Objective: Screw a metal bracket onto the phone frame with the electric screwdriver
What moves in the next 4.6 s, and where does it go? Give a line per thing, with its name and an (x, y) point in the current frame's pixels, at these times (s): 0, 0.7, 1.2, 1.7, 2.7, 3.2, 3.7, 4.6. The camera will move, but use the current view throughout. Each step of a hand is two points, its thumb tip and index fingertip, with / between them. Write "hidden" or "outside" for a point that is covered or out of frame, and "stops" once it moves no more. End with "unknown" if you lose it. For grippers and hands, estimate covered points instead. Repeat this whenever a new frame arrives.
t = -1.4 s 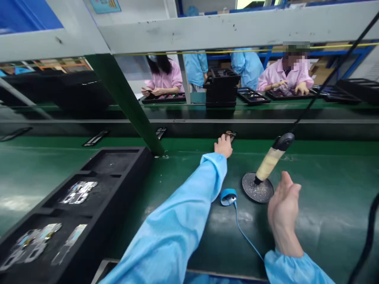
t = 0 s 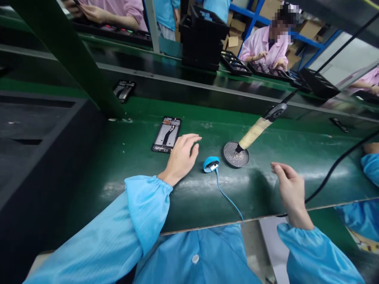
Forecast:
tape-wrapped electric screwdriver: (260, 128) (260, 128) (260, 128) (260, 128) (282, 125) (285, 129) (285, 130) (290, 130)
left hand: (195, 143)/(201, 138) (264, 216)/(274, 216) (229, 173)/(243, 170) (235, 131)/(235, 130) (243, 147)/(242, 148) (243, 150)/(241, 151) (242, 150)/(242, 149) (241, 148)/(244, 148)
right hand: (276, 162)/(271, 162) (286, 236)/(262, 231) (313, 212)/(291, 211) (302, 187)/(279, 185) (285, 123)/(271, 120) (289, 127)/(275, 123) (287, 127)/(275, 123) (294, 129)/(278, 124)

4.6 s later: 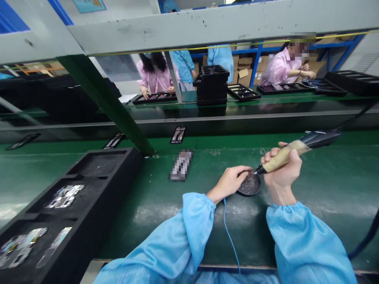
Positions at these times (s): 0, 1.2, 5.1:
black phone frame with flex cable: (178, 135) (178, 135) outside
tape-wrapped electric screwdriver: (294, 151) (307, 150) hidden
left hand: (249, 173)/(254, 172) (236, 169)/(237, 172) outside
right hand: (295, 150)/(281, 146) (296, 149)/(298, 147) unknown

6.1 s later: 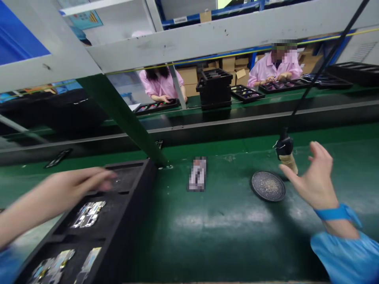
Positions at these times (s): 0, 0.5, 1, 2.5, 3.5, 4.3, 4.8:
tape-wrapped electric screwdriver: (287, 155) (310, 151) (323, 155) (326, 152) (320, 157) (315, 158) hidden
round black dish of screws: (268, 186) (264, 184) (261, 188) (257, 181) (244, 172) (239, 169) (260, 193)
left hand: (141, 167)/(139, 179) (261, 202)/(254, 190) (260, 206)/(251, 196) (254, 204)/(245, 194) (248, 192)/(240, 190) (241, 187)/(234, 185) (256, 213)/(248, 199)
right hand: (279, 167)/(306, 142) (291, 151)/(297, 151) (323, 151)/(321, 148) (324, 149)/(316, 147) (325, 151)/(315, 149) (329, 152)/(316, 147) unknown

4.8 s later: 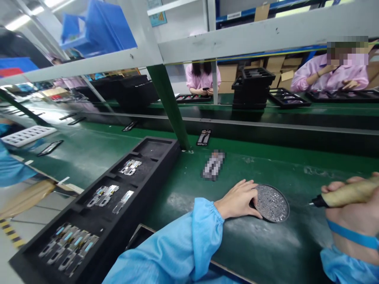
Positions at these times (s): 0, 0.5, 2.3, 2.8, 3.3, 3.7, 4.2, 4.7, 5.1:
black phone frame with flex cable: (204, 137) (204, 137) (250, 161) (252, 212) stops
round black dish of screws: (271, 203) (290, 208) (296, 208) stops
small silver metal bracket: hidden hidden hidden hidden hidden (219, 204) (230, 199) (260, 194) (258, 194)
left hand: (261, 221)/(257, 205) (272, 210)/(277, 209) (246, 171)/(249, 170) (217, 187)/(215, 184) (141, 162)/(134, 164) (214, 195)/(219, 197) (225, 203)/(229, 197) (253, 198)/(256, 195) (252, 196)/(255, 194)

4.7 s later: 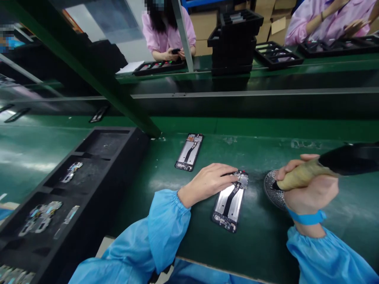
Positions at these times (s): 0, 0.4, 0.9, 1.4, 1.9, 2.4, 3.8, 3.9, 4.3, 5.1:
black phone frame with flex cable: (230, 200) (230, 200) (230, 198) (247, 221) stops
tape-wrapped electric screwdriver: (323, 168) (318, 167) (320, 169) (338, 176) (306, 173) (306, 176) (279, 176) (277, 179) (339, 172) (324, 186)
small silver metal bracket: (240, 179) (239, 179) (239, 177) (252, 194) stops
left hand: (234, 184)/(237, 179) (232, 181)/(237, 177) (232, 182)/(238, 176) (248, 199)/(252, 195) (250, 201)/(254, 194) (250, 201)/(253, 194) (236, 179)/(243, 177) stops
right hand: (329, 173)/(301, 159) (332, 175)/(300, 159) (327, 176)/(300, 160) (361, 190)/(315, 162) (323, 183)/(287, 159) (315, 187)/(285, 167) (287, 187)/(263, 168) (278, 190)/(260, 173) (366, 184)/(315, 163) (368, 207)/(310, 167)

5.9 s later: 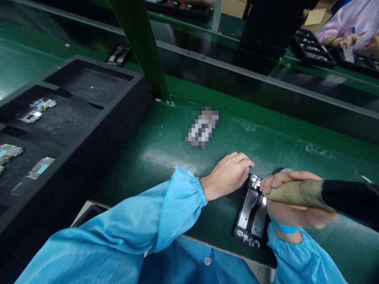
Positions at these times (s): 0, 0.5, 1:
black phone frame with flex cable: (252, 211) (251, 211) (260, 216)
tape-wrapped electric screwdriver: (320, 194) outside (358, 180)
small silver metal bracket: (256, 184) (257, 185) (263, 190)
left hand: (246, 167)/(253, 169) (252, 190)/(257, 174) (257, 199)/(265, 174)
right hand: (333, 204)/(292, 177) outside/(345, 172) outside/(327, 168)

